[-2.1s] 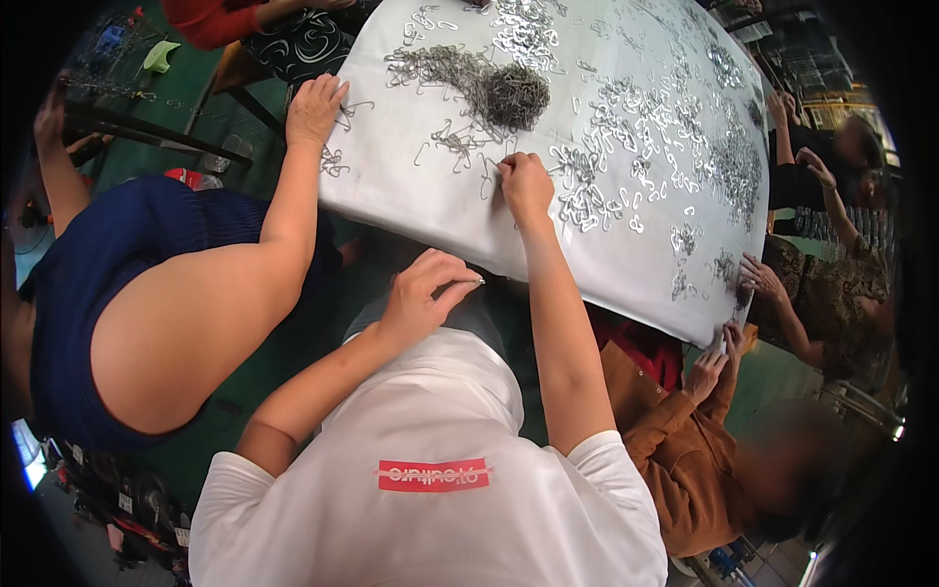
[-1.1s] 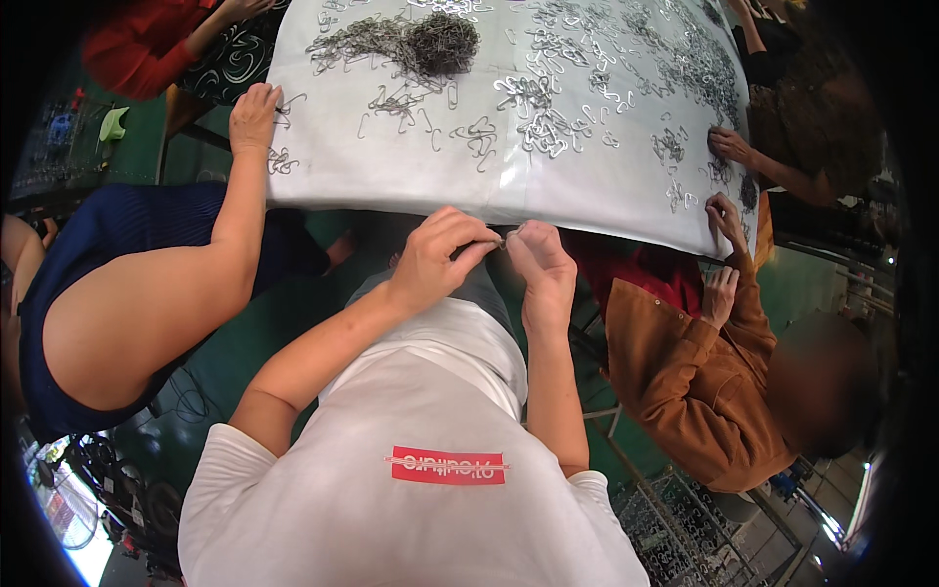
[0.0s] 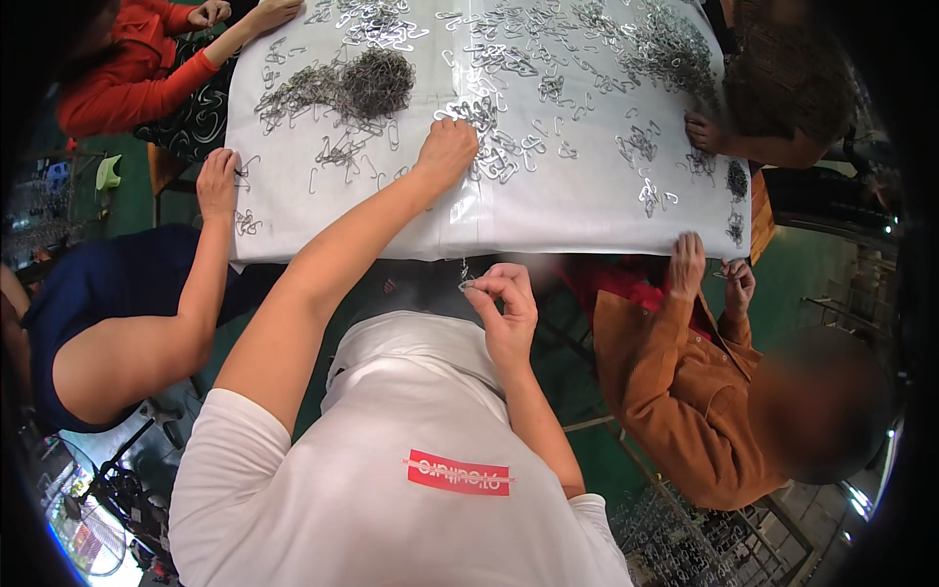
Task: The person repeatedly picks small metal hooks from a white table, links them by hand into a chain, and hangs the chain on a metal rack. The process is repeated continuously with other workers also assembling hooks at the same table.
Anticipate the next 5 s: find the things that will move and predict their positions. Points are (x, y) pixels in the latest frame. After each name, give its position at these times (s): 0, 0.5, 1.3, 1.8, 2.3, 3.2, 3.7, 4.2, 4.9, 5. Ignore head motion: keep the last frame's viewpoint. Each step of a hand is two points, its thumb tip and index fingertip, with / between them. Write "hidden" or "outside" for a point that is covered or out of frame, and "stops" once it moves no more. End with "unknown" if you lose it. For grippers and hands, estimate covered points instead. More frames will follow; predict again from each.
chain of linked metal hooks: (465, 277) (443, 282) (402, 285) (400, 289) (424, 298) (477, 274) (465, 277) (458, 276) (440, 277) (432, 271)
flat silver hook: (474, 139) (453, 192) hidden hidden hidden hidden hidden hidden hidden hidden
thin wire hook: hidden hidden (398, 176) (407, 200) (435, 301) hidden hidden hidden hidden hidden
flat silver hook: hidden hidden hidden hidden hidden hidden hidden (513, 158) (451, 220) (436, 245)
left hand: (453, 151)/(458, 139) (446, 194)/(446, 186) (394, 292)/(394, 281) (393, 295)/(391, 285) (418, 305)/(419, 294) (508, 163)/(495, 147) (472, 160)/(478, 146) (509, 165)/(513, 157) (442, 227)/(446, 219) (424, 252)/(428, 243)
right hand: (467, 291)/(472, 286) (448, 288)/(455, 283) (401, 175)/(406, 171) (408, 200)/(411, 197) (443, 299)/(444, 295) (476, 291)/(483, 287) (469, 287)/(475, 283) (462, 288)/(468, 284) (440, 284)/(445, 280) (436, 280)/(442, 274)

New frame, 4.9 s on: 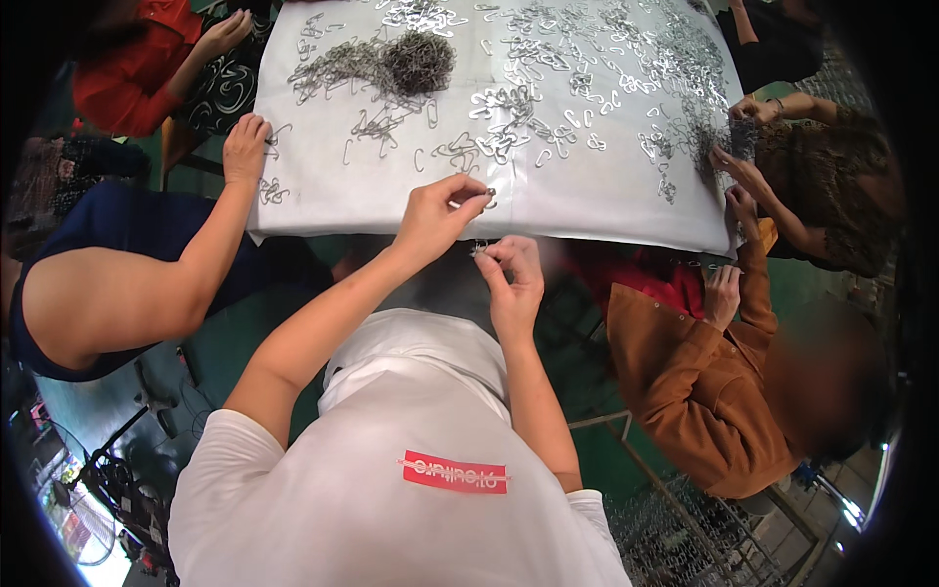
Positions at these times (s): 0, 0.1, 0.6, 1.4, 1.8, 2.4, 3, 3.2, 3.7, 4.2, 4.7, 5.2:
chain of linked metal hooks: (478, 251) (471, 245) (422, 244) (409, 273) (455, 281) (511, 259) (510, 261) (495, 260) (478, 246) (434, 265) (427, 265) (467, 266)
flat silver hook: (490, 197) (477, 218) hidden hidden hidden hidden hidden hidden hidden hidden hidden hidden
thin wire hook: hidden (418, 159) (418, 159) (407, 185) (462, 277) hidden hidden hidden hidden hidden hidden hidden
flat silver hook: hidden hidden hidden hidden hidden hidden (509, 140) (501, 152) (478, 241) hidden hidden hidden
thin wire hook: hidden hidden hidden hidden hidden hidden hidden hidden hidden (406, 139) (426, 163) (478, 267)
left hand: (482, 202)/(485, 196) (465, 224)/(469, 217) (412, 254)/(414, 241) (404, 279)/(403, 269) (444, 283)/(447, 273) (501, 183)/(500, 173) (503, 147)/(509, 137) (498, 156)/(499, 143) (466, 247)/(469, 233) (428, 273)/(428, 262) (423, 269)/(420, 259) (462, 270)/(461, 258)
right hand: (478, 258)/(483, 255) (475, 253)/(481, 249) (442, 213)/(442, 203) (407, 184)/(406, 187) (464, 283)/(466, 280) (523, 271)/(529, 271) (514, 269)/(519, 268) (505, 262)/(509, 260) (471, 260)/(475, 254) (409, 142)/(417, 141) (430, 169)/(431, 166) (483, 263)/(483, 259)

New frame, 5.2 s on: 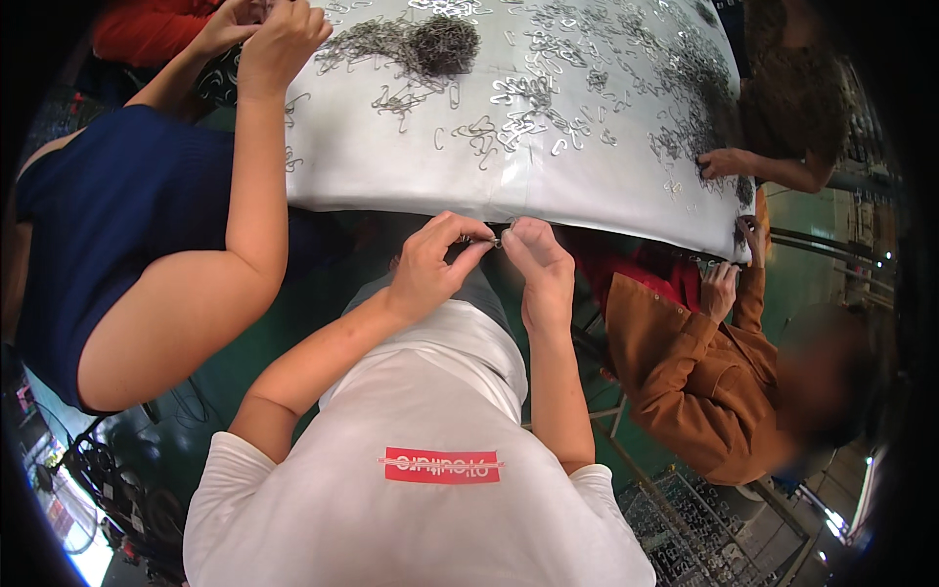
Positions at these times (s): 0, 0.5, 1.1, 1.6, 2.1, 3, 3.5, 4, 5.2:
chain of linked metal hooks: (490, 241) (520, 241) (511, 243) (487, 236) (461, 238) (475, 230) (520, 234) (516, 237) (451, 237)
flat silver hook: hidden (508, 146) (516, 171) (493, 230) hidden hidden hidden hidden hidden
thin wire hook: hidden hidden hidden hidden (437, 100) (490, 227) hidden hidden hidden
left hand: (484, 245)/(485, 232) (500, 155)/(504, 145) (505, 178)/(505, 169) (478, 243)/(480, 233) (451, 246)/(448, 235) (465, 238)/(465, 226) (502, 224)/(506, 215) (512, 145)/(509, 136) (440, 246)/(443, 234)
right hand: (506, 239)/(506, 235) (528, 255)/(535, 253) (518, 255)/(524, 253) (482, 251)/(488, 245) (440, 105)/(441, 101) (503, 223)/(502, 221) (535, 239)/(538, 236) (525, 252)/(530, 250) (413, 129)/(426, 127)

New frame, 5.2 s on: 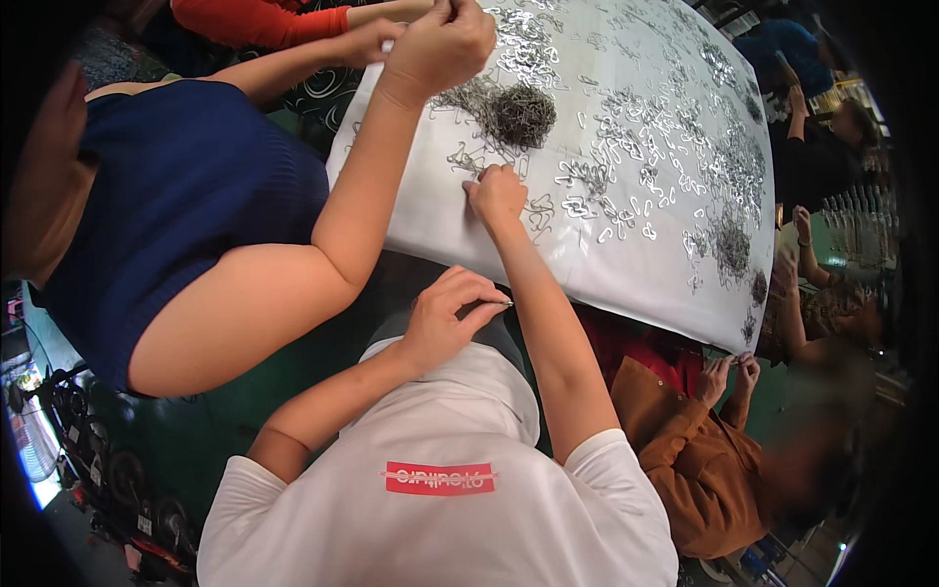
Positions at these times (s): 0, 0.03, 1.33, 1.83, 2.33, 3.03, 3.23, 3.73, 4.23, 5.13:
chain of linked metal hooks: (506, 304) (505, 302) (562, 305) (570, 313) (555, 314) (520, 299) (511, 306) (495, 311) (489, 314) (551, 317)
thin wire hook: hidden hidden hidden hidden hidden hidden hidden (483, 196) (481, 194) (566, 310)
left hand: (494, 309)/(500, 300) (492, 308)/(499, 299) (553, 272)/(560, 264) (590, 236)/(601, 225) (591, 244)/(596, 240) (511, 305)/(516, 295) (500, 313)/(506, 301) (489, 316)/(493, 305) (484, 317)/(488, 307) (543, 319)/(546, 309)
right hand: (476, 184)/(488, 184) (472, 183)/(484, 184) (575, 315)/(581, 313) (574, 331)/(579, 329) (559, 325)/(563, 322) (526, 279)/(529, 268) (486, 202)/(486, 187) (485, 198)/(486, 193) (481, 198)/(482, 202) (567, 315)/(567, 314)

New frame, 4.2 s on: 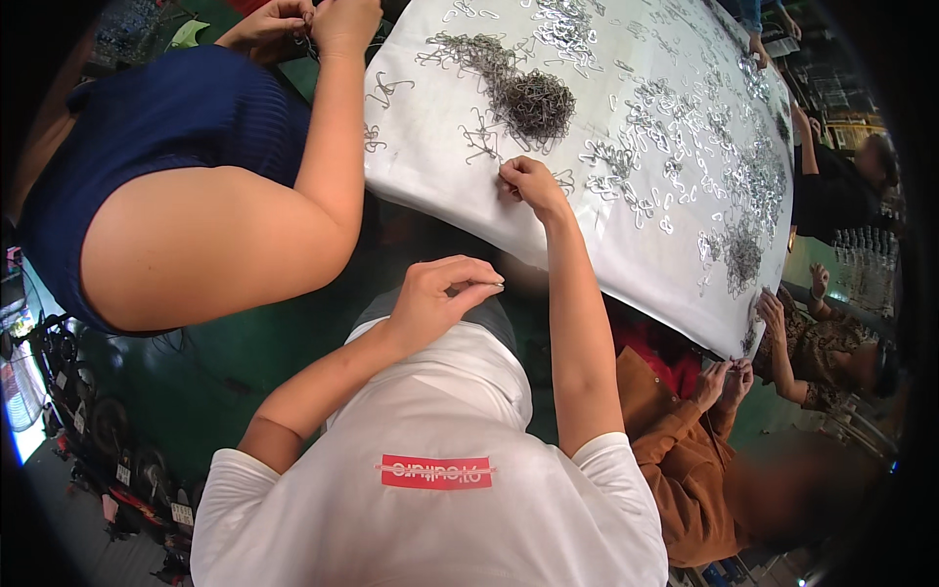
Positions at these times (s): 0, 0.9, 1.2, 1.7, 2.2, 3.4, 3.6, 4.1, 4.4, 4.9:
chain of linked metal hooks: (497, 285) (562, 297) (584, 300) (592, 302) (585, 305) (508, 292) (505, 287) (528, 300) (554, 312) (594, 314)
thin wire hook: (500, 166) (579, 292) hidden hidden hidden hidden hidden hidden hidden hidden
thin wire hook: hidden hidden hidden hidden hidden hidden (495, 133) (558, 244) (564, 320) (602, 317)
left hand: (491, 288)/(497, 278) (553, 298)/(557, 288) (583, 248)/(591, 240) (623, 226)/(628, 206) (624, 261)/(628, 250) (500, 298)/(504, 286) (497, 292)/(501, 282) (516, 304)/(527, 293) (543, 315)/(550, 305) (581, 311)/(589, 305)
right hand: (500, 169)/(500, 174) (578, 297)/(578, 297) (595, 316)/(600, 317) (594, 323)/(599, 322) (590, 320)/(594, 320) (474, 137)/(480, 135) (504, 148)/(505, 145) (564, 247)/(560, 244) (573, 322)/(574, 318) (603, 319)/(609, 317)

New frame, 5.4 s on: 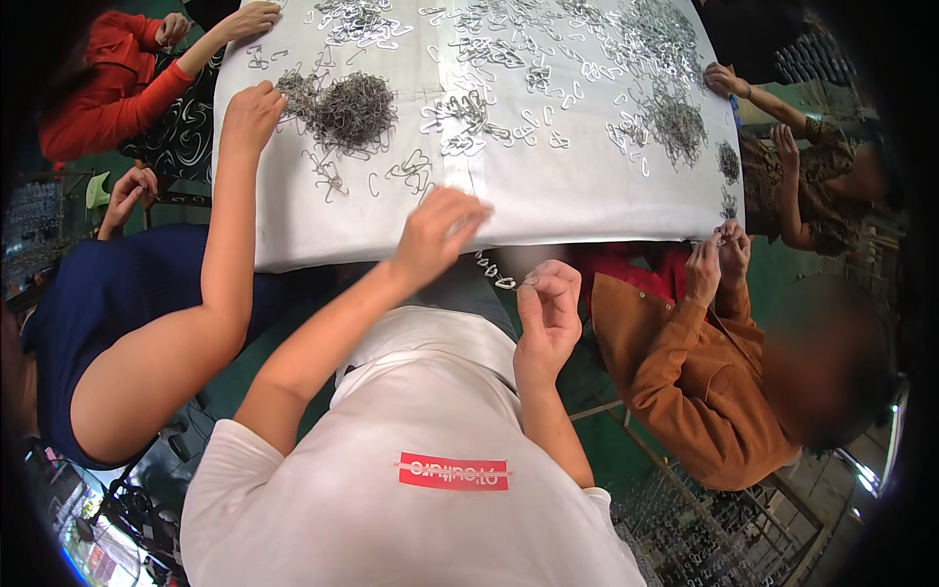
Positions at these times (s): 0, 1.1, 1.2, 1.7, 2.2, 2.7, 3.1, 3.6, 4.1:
chain of linked metal hooks: (494, 273) (429, 309) (427, 311) (439, 316) (444, 296) (454, 291) (451, 290) (387, 310) (352, 320)
flat silver hook: hidden hidden hidden (492, 169) (481, 140) (484, 158) (456, 292) hidden hidden
left hand: (479, 220)/(482, 210) (468, 159)/(464, 155) (470, 159)/(464, 155) (484, 161)/(480, 154) (482, 133)/(478, 129) (482, 158)/(474, 152) (443, 297)/(441, 287) (388, 328)/(379, 321) (357, 345)/(349, 339)
right hand: (515, 290)/(525, 286) (457, 318)/(465, 317) (455, 319)/(462, 320) (454, 321)/(462, 322) (459, 297)/(465, 296) (466, 300)/(471, 299) (448, 298)/(456, 294) (433, 173)/(434, 165) (426, 140)/(425, 135)

